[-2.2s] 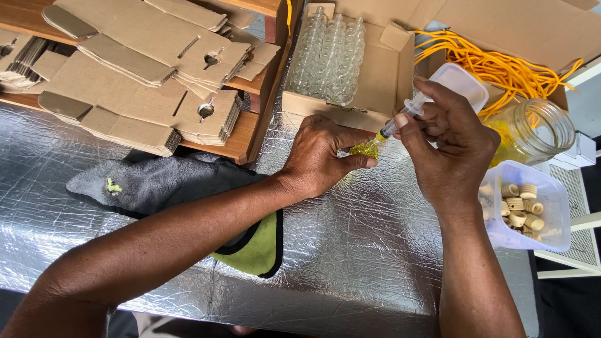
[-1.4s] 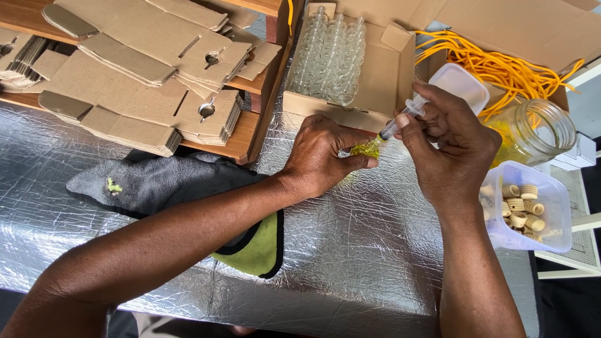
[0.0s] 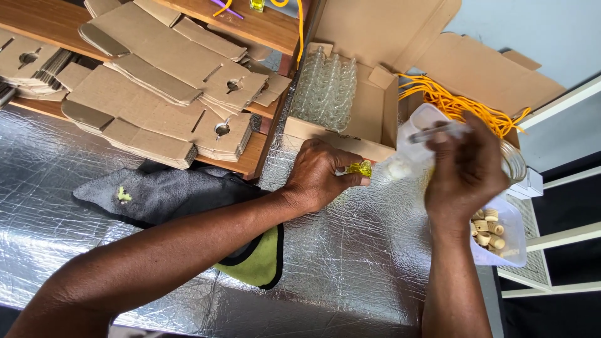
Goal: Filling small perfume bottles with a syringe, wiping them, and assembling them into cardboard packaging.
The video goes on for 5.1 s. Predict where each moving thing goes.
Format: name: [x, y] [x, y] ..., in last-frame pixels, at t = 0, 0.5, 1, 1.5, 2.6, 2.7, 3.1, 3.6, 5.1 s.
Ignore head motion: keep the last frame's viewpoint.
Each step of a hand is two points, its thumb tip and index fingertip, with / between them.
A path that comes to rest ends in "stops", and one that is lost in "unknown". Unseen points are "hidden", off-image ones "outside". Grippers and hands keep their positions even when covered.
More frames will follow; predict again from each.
small glass perfume bottle: [360, 169] [358, 165] [354, 160] [354, 151] [403, 129] [398, 131] [399, 133] [389, 137] [361, 152]
clear plastic syringe: [434, 133] [429, 134] [425, 135] stops
gray and green cloth: [183, 199] [183, 199] [183, 199] [183, 199] [284, 183] [283, 184] [224, 202] [278, 190] [234, 208]
left hand: [369, 180]/[365, 159] [368, 176]/[362, 154] [364, 172]/[358, 149] [361, 168]/[357, 132] [376, 191]/[384, 180] [374, 209]/[379, 189] [305, 201]/[311, 176] [359, 217]/[366, 208] [371, 171]/[374, 138]
right hand: [440, 128]/[464, 112] [438, 128]/[441, 115] [428, 139]/[419, 120] [364, 166]/[359, 150] [405, 140]/[416, 132] [400, 143]/[412, 132] [403, 147]/[411, 136] [394, 150]/[402, 138] [366, 164]/[368, 151]

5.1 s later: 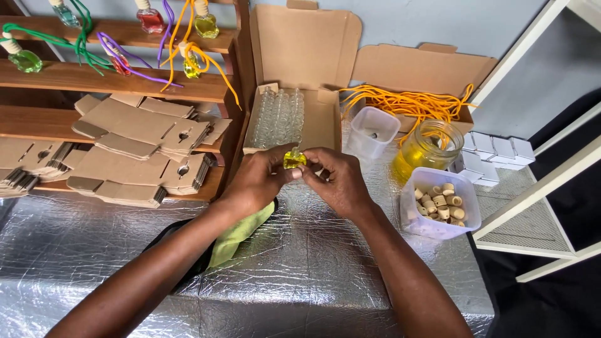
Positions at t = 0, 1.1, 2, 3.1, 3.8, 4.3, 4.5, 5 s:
small glass perfume bottle: [295, 160] [312, 178] [315, 181] [307, 178] [306, 178] [301, 174] stops
left hand: [306, 173]/[305, 146] [318, 183]/[318, 178] [321, 187]/[321, 178] [313, 179]/[317, 168] [313, 182]/[315, 170] [309, 176]/[310, 167] [306, 176]/[307, 168] [307, 177]/[305, 173]
right hand: [303, 169]/[300, 158] [365, 155]/[359, 151] [356, 150]/[348, 143] [315, 164]/[315, 155] [312, 169]/[311, 166] [306, 164]/[305, 163] stops

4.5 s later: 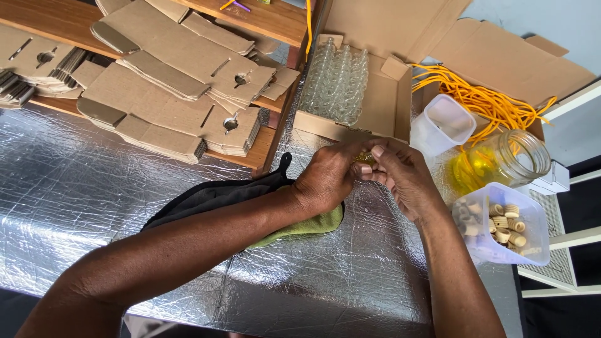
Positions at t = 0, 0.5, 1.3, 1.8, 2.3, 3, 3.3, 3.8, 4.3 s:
small glass perfume bottle: [364, 159] [362, 160] [359, 149] [362, 168] [363, 162] [319, 135] [332, 164] hidden hidden
gray and green cloth: [244, 200] [244, 200] [244, 200] [244, 200] [244, 200] [317, 198] [318, 220] [348, 185] [351, 161]
small plastic stopper: hidden hidden [364, 134] [367, 152] [368, 145] [324, 128] hidden hidden hidden
left hand: [373, 165]/[375, 154] [372, 165]/[369, 159] [367, 149]/[365, 145] [369, 160]/[369, 167] [366, 154]/[368, 154] [347, 123]/[351, 123] [338, 132]/[342, 114] [365, 264]/[353, 172] [348, 158]/[349, 153]
right hand: [373, 147]/[363, 146] [371, 150]/[364, 148] [362, 174]/[372, 127] [358, 169]/[368, 145] [354, 177]/[375, 143] [399, 154]/[391, 148] [353, 176]/[339, 159] [402, 153]/[384, 148] [417, 145]/[401, 153]

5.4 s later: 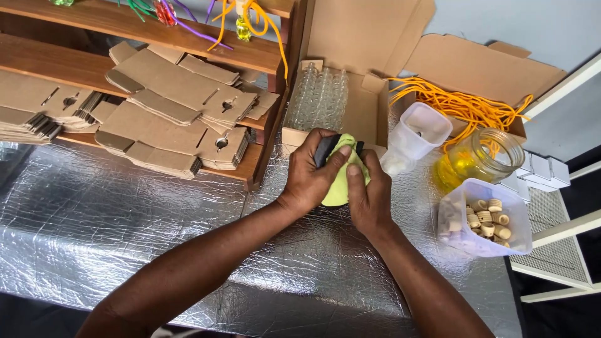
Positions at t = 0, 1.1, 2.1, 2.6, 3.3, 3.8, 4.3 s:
small glass perfume bottle: hidden hidden hidden hidden [396, 136] [375, 143] [351, 156]
gray and green cloth: [340, 171] [343, 167] [337, 163] [336, 166] [359, 177] [310, 189] [211, 230]
small plastic stopper: hidden hidden hidden hidden [383, 139] [386, 134] [357, 148]
left hand: [349, 148]/[342, 141] [353, 151]/[342, 139] [344, 142]/[331, 127] [343, 144]/[330, 128] [361, 210]/[385, 180] [307, 223]/[325, 187] [195, 265]/[228, 225]
right hand: [355, 165]/[349, 166] [359, 158]/[352, 156] [365, 156]/[353, 157] [344, 177]/[342, 166] [404, 141]/[417, 137] [384, 148]/[393, 141] [356, 162]/[355, 152]

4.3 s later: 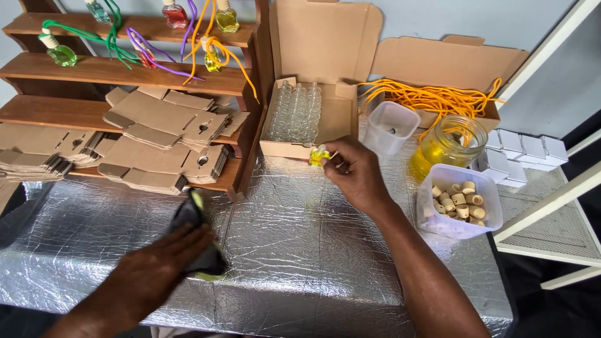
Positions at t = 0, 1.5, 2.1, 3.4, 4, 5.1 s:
small glass perfume bottle: [318, 157] [327, 177] [326, 175] [323, 177] [325, 176] [324, 170]
gray and green cloth: [197, 237] [150, 231] stops
left hand: [189, 271]/[215, 232] [319, 181]/[325, 166] [317, 181]/[322, 164] [319, 183]/[318, 164] [319, 184]/[320, 165] [318, 177]/[320, 162]
right hand: [324, 161]/[321, 153] [329, 151]/[324, 143] [318, 153]/[310, 151] [460, 179]/[446, 173] [435, 187]/[430, 175] [435, 190]/[429, 183]

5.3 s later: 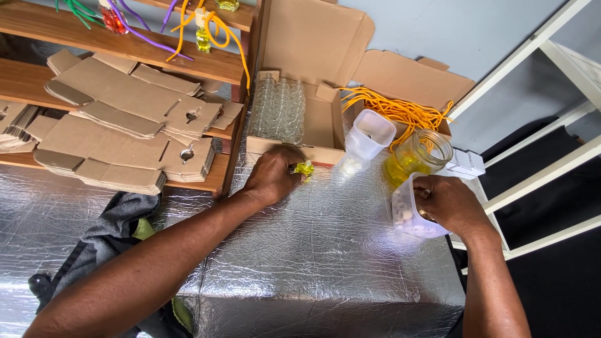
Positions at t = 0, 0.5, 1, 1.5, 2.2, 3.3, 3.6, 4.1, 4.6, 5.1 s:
wooden bottle cap: hidden [423, 179] [337, 200] [338, 213] [339, 214] [332, 190] [332, 195] [334, 197] [329, 195] [326, 193]
orange cord: hidden hidden hidden hidden hidden [369, 209] [380, 253] [383, 211] [381, 199] [385, 196]
left hand: [304, 176]/[307, 162] [323, 171]/[323, 156] [335, 204]/[339, 192] [334, 220]/[342, 209] [335, 220]/[344, 211] [331, 195]/[337, 188] [332, 200]/[339, 189] [335, 201]/[342, 194] [323, 195]/[337, 189] [319, 192]/[335, 189]
right hand: [409, 196]/[408, 189] [420, 178]/[418, 172] [342, 194]/[340, 183] [360, 105]/[350, 99] [406, 134]/[416, 123] [377, 236]/[379, 241] [386, 286]/[396, 289] [339, 251]/[345, 232] [342, 217]/[339, 211] [347, 204]/[342, 196]

